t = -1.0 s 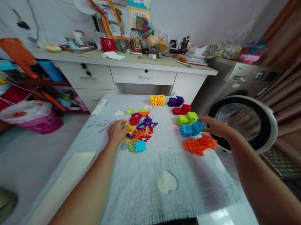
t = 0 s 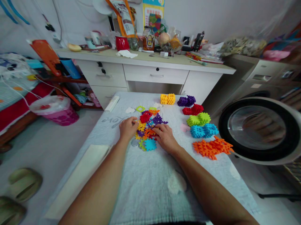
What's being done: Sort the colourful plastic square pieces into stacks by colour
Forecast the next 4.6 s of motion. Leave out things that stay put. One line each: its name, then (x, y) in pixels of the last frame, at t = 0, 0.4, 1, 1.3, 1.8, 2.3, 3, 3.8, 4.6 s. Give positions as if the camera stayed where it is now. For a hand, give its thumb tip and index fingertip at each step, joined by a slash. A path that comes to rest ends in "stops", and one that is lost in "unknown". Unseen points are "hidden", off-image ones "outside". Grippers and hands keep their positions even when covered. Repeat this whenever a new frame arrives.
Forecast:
orange plastic piece: (150, 133) (151, 134) (157, 131) (158, 131) (156, 132) (156, 131) (173, 132) (213, 145) hidden
right hand: (156, 136)/(151, 130) (157, 135)/(153, 134) (164, 130)/(161, 128) (156, 135)/(158, 127) (154, 138)/(157, 129) (157, 138)/(156, 129) (173, 137)/(172, 130) (209, 149)/(210, 144) (161, 137)/(154, 131)

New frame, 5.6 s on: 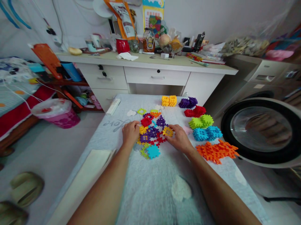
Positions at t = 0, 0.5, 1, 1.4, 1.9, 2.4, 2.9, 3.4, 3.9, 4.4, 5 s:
yellow square window piece: (168, 132) (174, 100) (172, 96) hidden hidden hidden hidden hidden hidden hidden hidden
yellow open plastic piece: (143, 130) (143, 130) (143, 130) (143, 130) (142, 132) (151, 123) (156, 124) (157, 124) (172, 98) (173, 96) hidden
right hand: (166, 135)/(167, 127) (175, 103)/(174, 97) (175, 98)/(172, 94) (166, 104)/(164, 100) (144, 137)/(142, 130) (152, 119)/(150, 122) (158, 127)/(158, 124) (160, 128)/(158, 124) (172, 102)/(172, 96) (175, 97)/(174, 94) (150, 128)/(149, 129)

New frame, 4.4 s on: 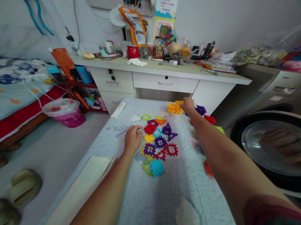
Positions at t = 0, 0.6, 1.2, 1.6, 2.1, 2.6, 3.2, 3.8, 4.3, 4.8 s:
solid yellow square piece: (150, 138) (150, 138) (149, 137) (161, 130) (162, 130) (161, 130) (170, 104) hidden hidden hidden
red square frame piece: hidden hidden hidden (153, 124) (153, 124) (153, 124) (153, 124) (153, 124) (157, 124) (162, 125)
left hand: (140, 131)/(143, 129) (140, 131)/(142, 128) (140, 132)/(143, 129) (141, 131)/(142, 128) (148, 135)/(145, 127) (146, 134)/(145, 127) (145, 135)/(145, 127) stops
right hand: (182, 104)/(181, 101) (154, 136)/(153, 137) (149, 141)/(150, 139) (166, 127)/(162, 129) (163, 134)/(162, 127) (160, 134)/(160, 127) (171, 107)/(168, 101) (159, 119)/(155, 112) (152, 134)/(148, 127) (165, 129)/(161, 121)

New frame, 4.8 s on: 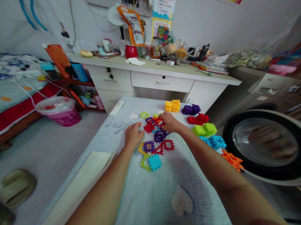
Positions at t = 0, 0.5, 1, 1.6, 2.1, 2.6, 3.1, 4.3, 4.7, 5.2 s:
red square frame piece: (159, 122) (191, 116) hidden hidden hidden hidden hidden hidden hidden hidden
solid red square piece: (149, 128) (149, 128) (149, 128) (149, 128) (147, 128) (157, 130) (160, 127) hidden hidden hidden
right hand: (162, 126)/(159, 118) (193, 119)/(190, 114) (195, 119)/(192, 116) (160, 127)/(157, 122) (150, 129)/(149, 129) (158, 128)/(156, 125) (161, 131)/(157, 123) (179, 119)/(175, 114) (153, 126)/(155, 123) (151, 130)/(153, 122)

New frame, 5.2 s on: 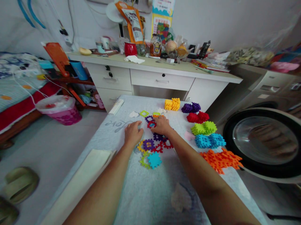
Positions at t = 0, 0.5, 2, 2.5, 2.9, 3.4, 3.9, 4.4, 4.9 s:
red square frame piece: (151, 124) (164, 118) hidden hidden hidden hidden hidden hidden hidden
purple square frame piece: (164, 135) (164, 135) (165, 134) (166, 132) (169, 132) (168, 133) (187, 108) hidden hidden
right hand: (151, 129)/(153, 121) (164, 122)/(163, 115) (166, 140)/(161, 131) (167, 133)/(161, 129) (171, 134)/(169, 126) (172, 137)/(169, 131) (188, 113)/(185, 106) (190, 108)/(187, 102) (186, 107)/(184, 101)

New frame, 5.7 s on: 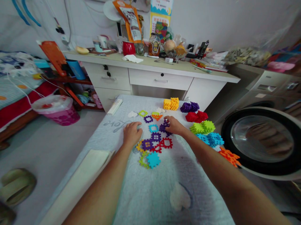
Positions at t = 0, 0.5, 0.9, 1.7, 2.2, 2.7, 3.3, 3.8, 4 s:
purple square window piece: (165, 125) (165, 128) (165, 123) (170, 117) (188, 103) hidden hidden hidden hidden
right hand: (167, 128)/(164, 120) (168, 128)/(164, 126) (167, 124)/(166, 123) (171, 121)/(169, 115) (189, 106)/(188, 102) (181, 109)/(179, 105) (174, 135)/(168, 131) (175, 134)/(171, 130) (179, 131)/(173, 126)

